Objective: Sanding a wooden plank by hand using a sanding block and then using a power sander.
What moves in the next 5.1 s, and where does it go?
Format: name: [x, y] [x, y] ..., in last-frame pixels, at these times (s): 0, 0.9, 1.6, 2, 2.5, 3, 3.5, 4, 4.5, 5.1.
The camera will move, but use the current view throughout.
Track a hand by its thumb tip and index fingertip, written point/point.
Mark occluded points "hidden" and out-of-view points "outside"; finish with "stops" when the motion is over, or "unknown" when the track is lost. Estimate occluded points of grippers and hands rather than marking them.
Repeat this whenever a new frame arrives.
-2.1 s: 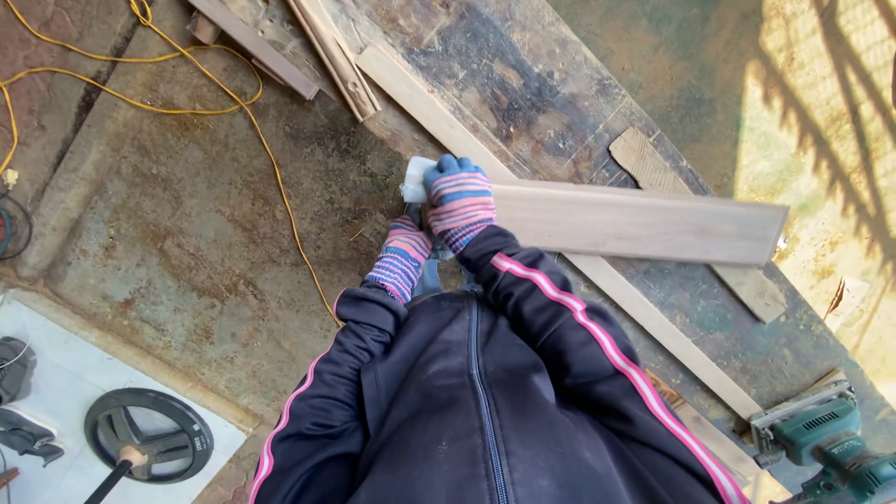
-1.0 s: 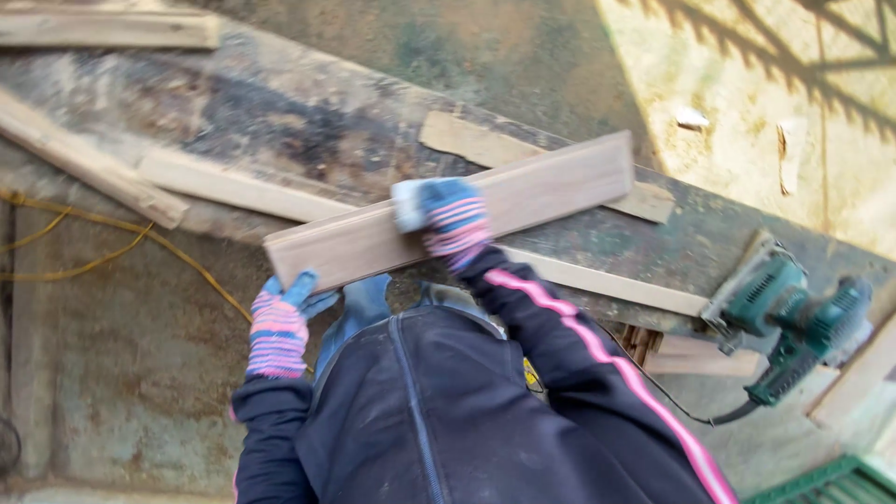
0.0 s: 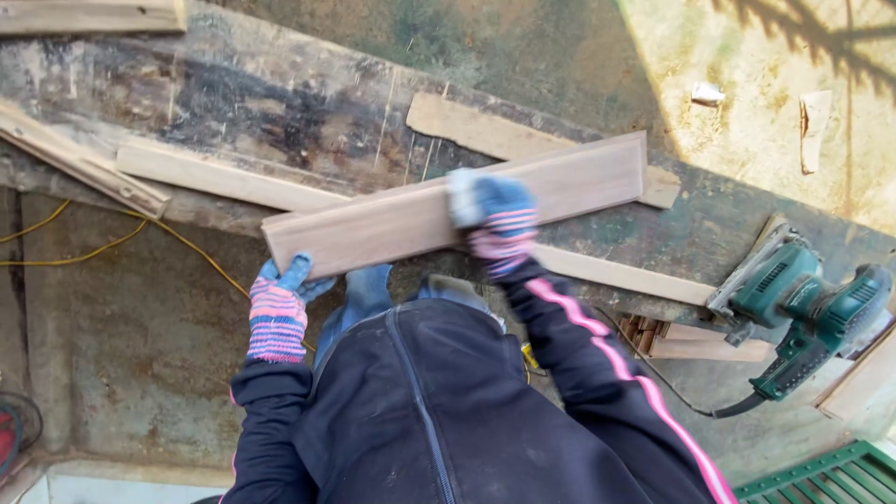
pale wooden plank: [455, 210] [445, 199] [452, 196] [449, 198] [448, 197] [452, 196] [480, 184] [465, 203] [458, 205] [465, 191]
folded grey sandpaper pad: [463, 197] [623, 167] [603, 173] [627, 176] [617, 178] [521, 197] [423, 208] [335, 272] [299, 277] [348, 261]
left hand: [303, 258]/[300, 247] [296, 241]/[295, 232] [299, 242]/[296, 234] [297, 242]/[295, 236] [300, 244]/[293, 236] [297, 242]/[294, 235] [305, 225]/[306, 223] [306, 230]/[285, 255] stops
right hand: [480, 219]/[478, 184] [632, 196]/[643, 200] [596, 187]/[597, 174] [600, 187]/[610, 182] [607, 197]/[616, 197] [539, 207]/[545, 193] [449, 224]/[443, 194] [352, 275]/[341, 264] [323, 281]/[308, 266] [368, 260]/[357, 249]

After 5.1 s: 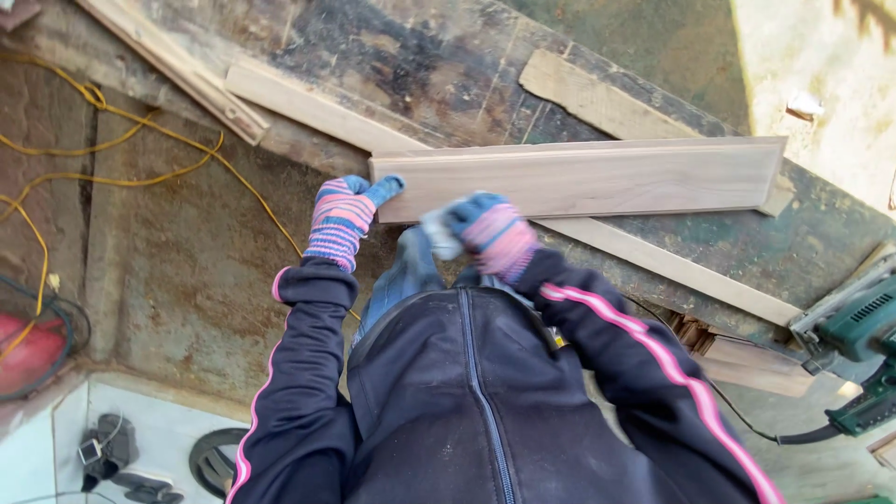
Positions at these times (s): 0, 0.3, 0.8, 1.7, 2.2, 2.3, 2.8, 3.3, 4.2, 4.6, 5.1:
pale wooden plank: [577, 179] [576, 189] [572, 186] [583, 65] [494, 47] [503, 43] [517, 38] [503, 32] [510, 32] stops
folded grey sandpaper pad: [442, 231] [469, 235] [658, 202] [738, 281] [664, 165] [630, 180] [519, 109] [537, 92] [634, 188] stops
left hand: [401, 186]/[375, 209] [403, 188]/[373, 208] [389, 179]/[348, 187] [536, 104]/[502, 102] [506, 128]/[482, 147] [498, 107]/[463, 114] [515, 52]/outside [504, 44]/outside [518, 40]/outside stops
right hand: [463, 234]/[454, 221] [487, 241]/[481, 228] [655, 217]/[653, 201] [738, 270]/[749, 270] [660, 166]/[678, 149] [635, 189]/[651, 159] [530, 142]/[533, 119] [536, 136]/[551, 102] [622, 191]/[630, 183] [612, 190]/[624, 179] [613, 192]/[633, 178]

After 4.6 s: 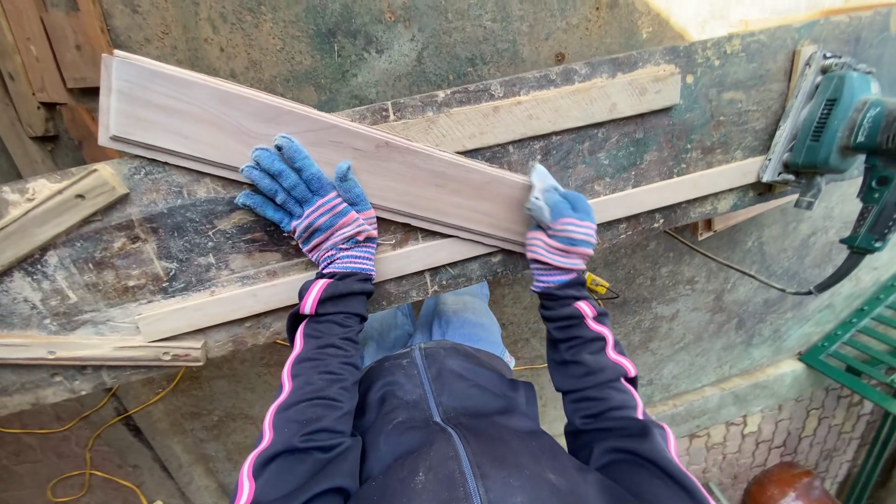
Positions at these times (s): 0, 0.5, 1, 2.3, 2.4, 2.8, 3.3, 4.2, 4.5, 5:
pale wooden plank: [336, 160] [333, 156] [330, 156] [349, 163] [353, 168] [353, 177] [376, 230] [373, 233] [407, 216] [435, 213]
folded grey sandpaper pad: [542, 195] [542, 201] [542, 202] [404, 175] [337, 147] [456, 226] [473, 256] [517, 210] [284, 234] [494, 193]
left hand: [349, 163]/[281, 141] [347, 163]/[278, 139] [345, 164]/[276, 141] [350, 179]/[282, 143] [354, 181]/[290, 142] [192, 83]/[75, 61] [215, 201]/[132, 179] [225, 215]/[132, 198] [248, 203]/[174, 193] [280, 203]/[209, 193]
right hand: [528, 209]/[533, 193] [529, 215]/[538, 193] [529, 219]/[539, 197] [420, 205]/[422, 195] [363, 176]/[363, 160] [472, 256]/[456, 222] [486, 285]/[470, 250] [503, 223]/[503, 209] [312, 262]/[307, 254] [510, 219]/[525, 214]

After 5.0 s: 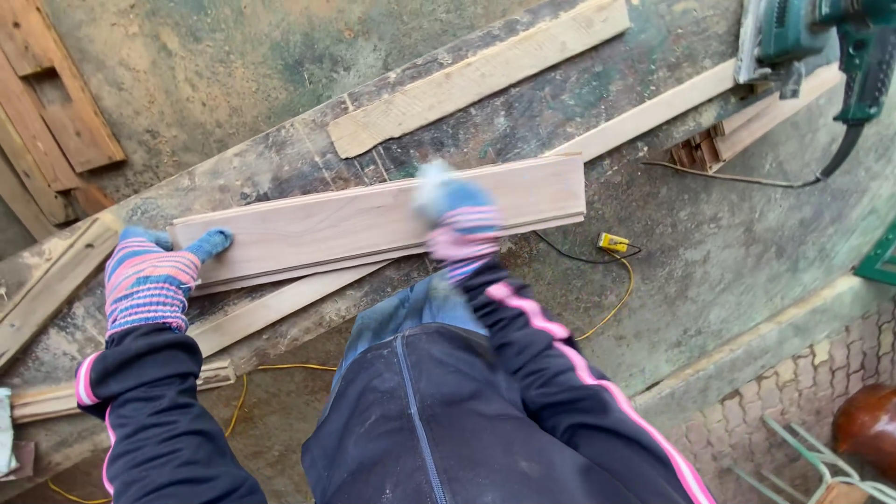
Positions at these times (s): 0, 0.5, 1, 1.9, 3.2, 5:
pale wooden plank: [385, 224] [374, 214] [355, 232] outside [195, 304] hidden
folded grey sandpaper pad: [434, 192] [443, 216] [533, 224] [443, 367] [265, 288] [760, 304]
left hand: [226, 245]/[159, 251] [200, 240]/[134, 253] [175, 249]/[88, 260] outside [232, 304]/[235, 303] [476, 371]/[472, 358]
right hand: [455, 212]/[469, 205] [455, 241]/[443, 210] [533, 240]/[534, 227] [439, 380]/[411, 348] [253, 292]/[259, 280] [768, 309]/[768, 301]

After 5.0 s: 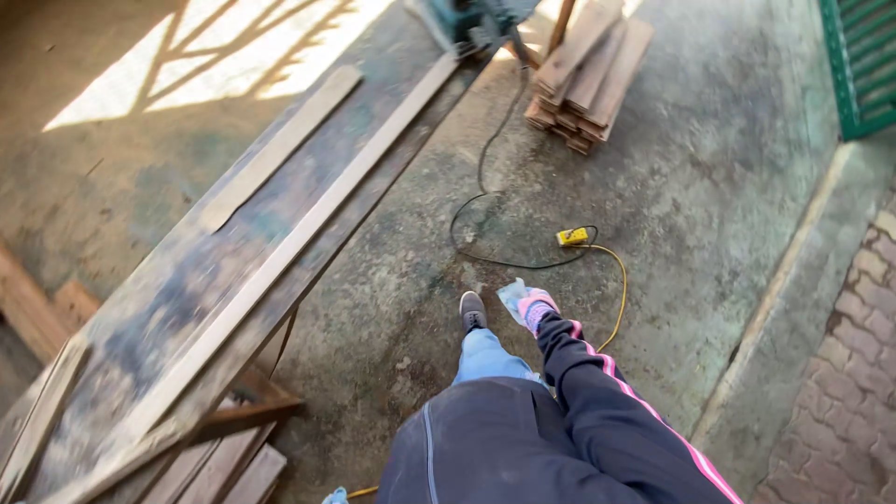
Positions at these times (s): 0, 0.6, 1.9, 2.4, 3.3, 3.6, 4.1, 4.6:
folded grey sandpaper pad: [515, 298] [576, 355] [560, 269] [581, 274] [547, 315] [528, 339] [458, 280] [412, 292]
reddish-brown wooden plank: hidden [617, 123] [569, 155] [589, 147] [462, 337] [420, 345] [334, 339] [280, 380]
left hand: [335, 459]/[335, 453] [455, 312]/[449, 302] [573, 219]/[557, 227] [598, 199]/[588, 208] [540, 306]/[529, 309] [491, 331]/[482, 323] [345, 343]/[357, 349] [321, 362]/[344, 377]
right hand: [517, 296]/[523, 296] [587, 350]/[590, 350] [589, 224]/[587, 224] [612, 228]/[608, 224] [573, 340]/[561, 333] [551, 333]/[538, 316] [458, 283]/[446, 273] [393, 292]/[388, 288]

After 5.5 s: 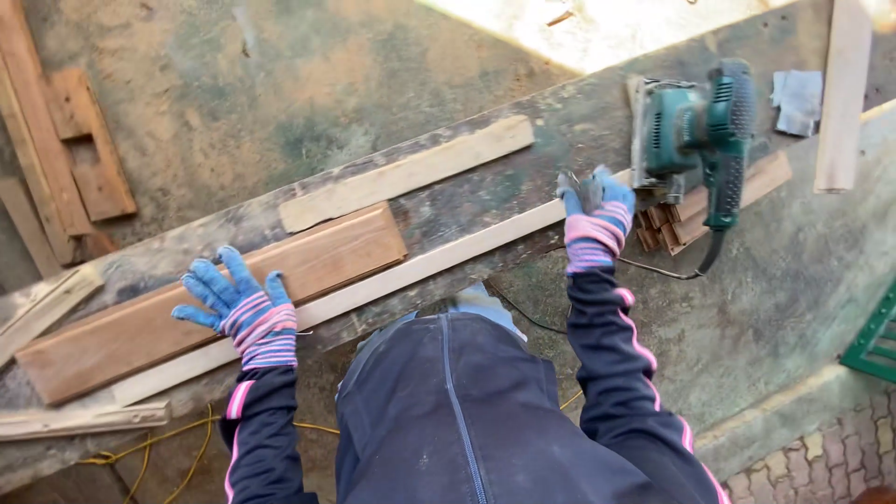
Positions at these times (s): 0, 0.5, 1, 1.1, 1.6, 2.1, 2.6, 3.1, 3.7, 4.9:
folded grey sandpaper pad: [580, 190] [558, 175] [558, 163] [561, 165] [570, 162] [570, 162] [570, 162] [570, 162] hidden hidden
teal power sander: [693, 137] [693, 137] [693, 137] [693, 137] [710, 153] [713, 217] [529, 236] [449, 224] [427, 235] [388, 251]
left hand: [289, 273]/[228, 254] [421, 237]/[347, 201] [550, 215]/[559, 169] [558, 211]/[563, 171] [560, 221]/[541, 184] [643, 330]/[641, 296] [605, 255]/[615, 248] [471, 237]/[462, 208] [450, 232]/[432, 211] [387, 257]/[373, 245]
right hand: [558, 190]/[598, 174] [554, 205]/[577, 160] [580, 191]/[593, 152] [594, 184]/[603, 150] [594, 194]/[598, 171] [518, 218]/[514, 199] [545, 222]/[542, 202] [509, 230]/[506, 212] [449, 249]/[449, 230] [417, 283]/[421, 258]

